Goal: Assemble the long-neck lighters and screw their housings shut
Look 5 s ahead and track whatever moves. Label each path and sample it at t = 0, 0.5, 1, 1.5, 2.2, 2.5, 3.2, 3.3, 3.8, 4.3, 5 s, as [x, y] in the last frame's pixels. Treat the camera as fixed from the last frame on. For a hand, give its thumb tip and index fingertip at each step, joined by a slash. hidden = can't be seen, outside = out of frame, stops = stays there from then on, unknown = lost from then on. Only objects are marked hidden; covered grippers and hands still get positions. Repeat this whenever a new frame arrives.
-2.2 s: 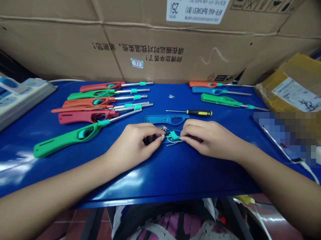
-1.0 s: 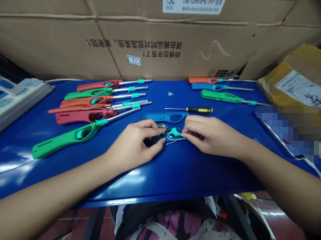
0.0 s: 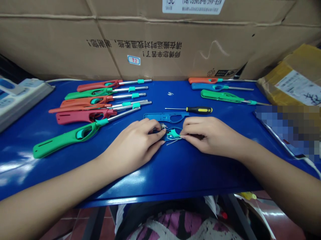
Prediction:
left hand: [163, 141]/[168, 133] [163, 141]/[169, 132] [163, 141]/[169, 134] [163, 141]/[169, 133] [163, 143]/[167, 134] [163, 143]/[168, 133] [164, 143]/[168, 134] [164, 143]/[168, 134] [167, 148]/[173, 143] [167, 146]/[175, 141] [167, 148]/[175, 142]
right hand: [183, 136]/[184, 142] [184, 136]/[184, 143] [181, 136]/[181, 141] [181, 135]/[180, 140] [178, 134]/[179, 135] [183, 143]/[178, 140] [183, 137]/[182, 138] [183, 139]/[182, 139] [183, 138]/[183, 138] stops

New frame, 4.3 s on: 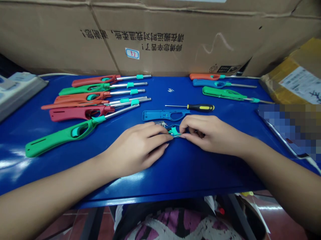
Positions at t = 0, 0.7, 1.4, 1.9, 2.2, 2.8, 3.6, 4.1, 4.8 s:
left hand: [167, 145]/[175, 140] [167, 147]/[175, 140] [167, 148]/[174, 141] [167, 148]/[175, 141] [165, 142]/[172, 136] [155, 126]/[157, 122] [162, 129]/[160, 131] [166, 138]/[167, 137] [165, 131]/[159, 144]
right hand: [183, 135]/[183, 137] [185, 135]/[184, 135] [189, 136]/[185, 131] [188, 133]/[186, 134] [186, 131]/[184, 132] [180, 139]/[175, 138] [181, 140]/[177, 141] [181, 142]/[178, 143] [180, 143]/[182, 139]

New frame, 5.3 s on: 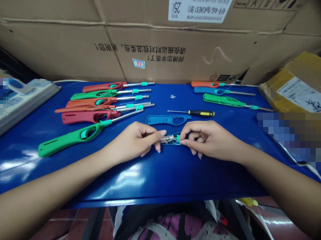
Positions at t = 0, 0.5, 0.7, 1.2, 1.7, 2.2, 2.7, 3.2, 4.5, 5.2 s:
left hand: [169, 133]/[160, 151] [171, 135]/[161, 151] [171, 136]/[161, 152] [170, 137]/[161, 152] [170, 137]/[160, 153] [170, 137]/[160, 153] [171, 138]/[161, 154] [171, 138]/[161, 155] [172, 144]/[170, 151] [171, 145]/[171, 150]

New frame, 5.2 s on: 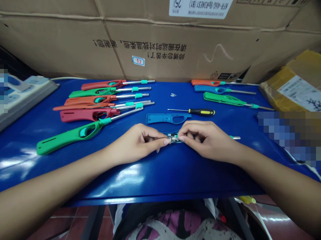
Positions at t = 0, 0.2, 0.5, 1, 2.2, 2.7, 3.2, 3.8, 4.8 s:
blue long-neck lighter body with mechanism: [175, 138] [175, 137] [174, 137] [174, 138] [171, 129] [170, 132] [170, 133] [172, 134] [181, 135]
left hand: [171, 143]/[171, 149] [171, 141]/[170, 147] [172, 140]/[169, 147] [172, 143]/[170, 151] [159, 132]/[164, 130] [160, 133]/[164, 130] [160, 134]/[164, 131] [162, 137]/[164, 135] [163, 143]/[169, 136]
right hand: [181, 138]/[180, 142] [181, 135]/[180, 139] [180, 136]/[179, 139] [180, 138]/[178, 142] [182, 139]/[173, 136] [182, 139]/[170, 133] [183, 139]/[169, 133] [181, 146]/[167, 136] [199, 133]/[196, 132]

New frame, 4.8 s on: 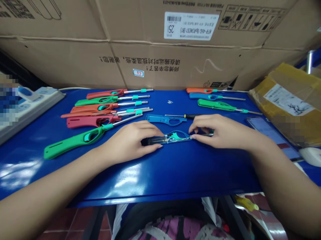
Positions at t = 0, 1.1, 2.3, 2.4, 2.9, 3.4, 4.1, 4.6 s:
blue lighter housing cover: [167, 120] [167, 120] [170, 120] [171, 117] [170, 132] [169, 137] stops
left hand: [161, 145]/[166, 139] [156, 144]/[176, 140] [161, 139]/[173, 129] [159, 134]/[169, 122] [162, 142]/[164, 129] [160, 144]/[164, 135] [161, 145]/[164, 136] [158, 143]/[161, 134]
right hand: [194, 136]/[191, 136] [184, 137]/[185, 139] [185, 125]/[185, 126] [186, 121]/[187, 121] [182, 134]/[177, 124] [180, 143]/[175, 134] [180, 144]/[175, 133] [179, 141]/[173, 132]

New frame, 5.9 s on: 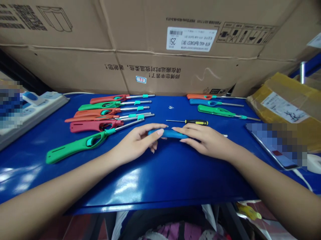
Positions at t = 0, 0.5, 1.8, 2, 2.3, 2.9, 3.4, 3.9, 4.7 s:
blue long-neck lighter body with mechanism: [175, 137] [176, 141] [179, 132] [179, 134] [178, 133] [179, 139] [178, 140] [180, 139] [186, 142]
blue lighter housing cover: [170, 133] [170, 139] [168, 131] [168, 133] [168, 133] [170, 138] [169, 139] [171, 139] [176, 141]
black and yellow screwdriver: [191, 122] [191, 122] [191, 122] [191, 122] [191, 122] [191, 122] [191, 122] [196, 114] [211, 103]
left hand: [165, 133]/[168, 130] [168, 146]/[172, 137] [162, 129]/[163, 131] [164, 133]/[163, 133] [164, 132]/[163, 134] [162, 146]/[166, 132] [161, 145]/[163, 135] [165, 148]/[166, 134] [166, 148]/[169, 138]
right hand: [182, 141]/[172, 130] [179, 143]/[170, 137] [190, 135]/[189, 135] [189, 138]/[192, 141] [188, 136]/[189, 139] [193, 137]/[196, 139] [196, 126]/[193, 120] [197, 117]/[197, 116] [212, 103]/[211, 103]

